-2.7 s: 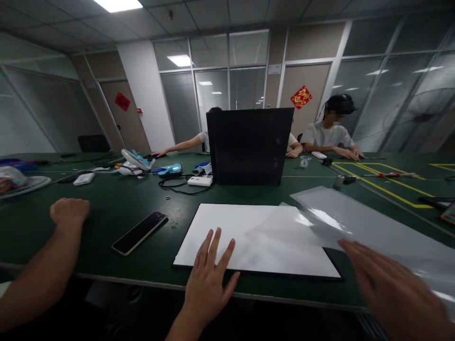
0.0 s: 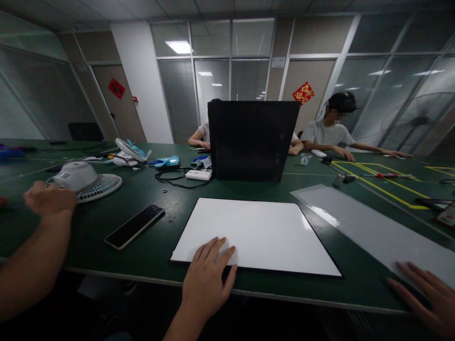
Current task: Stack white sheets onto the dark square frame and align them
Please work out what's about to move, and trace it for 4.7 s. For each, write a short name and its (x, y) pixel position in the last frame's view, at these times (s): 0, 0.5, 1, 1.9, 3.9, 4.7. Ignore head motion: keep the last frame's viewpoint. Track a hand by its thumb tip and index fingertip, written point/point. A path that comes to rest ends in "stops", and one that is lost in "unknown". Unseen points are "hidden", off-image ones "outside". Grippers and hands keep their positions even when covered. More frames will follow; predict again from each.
translucent white sheet: (377, 230) (331, 228) (301, 227) (250, 234) (251, 235) hidden
translucent white sheet: hidden hidden (389, 235) (389, 235) (327, 227) (251, 234)
left hand: (231, 264)/(236, 249) (231, 263)/(236, 249) (228, 261)/(232, 236) (235, 267)/(236, 243) (229, 263)/(234, 235) (232, 267)/(235, 248)

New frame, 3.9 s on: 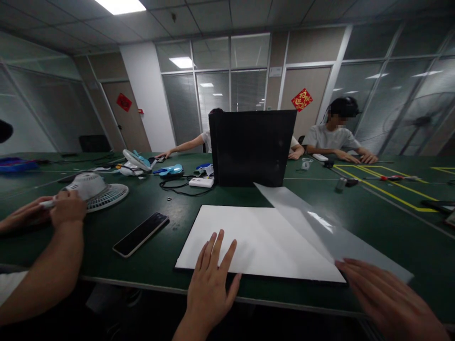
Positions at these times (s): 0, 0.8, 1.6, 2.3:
translucent white sheet: (326, 232) (252, 240) stops
left hand: (232, 270)/(236, 242) (235, 274)/(238, 254) (235, 273)/(237, 254) (221, 263)/(219, 241)
right hand: (348, 289)/(331, 270) (323, 284)/(306, 271) (319, 286)/(307, 270) (333, 281)/(330, 259)

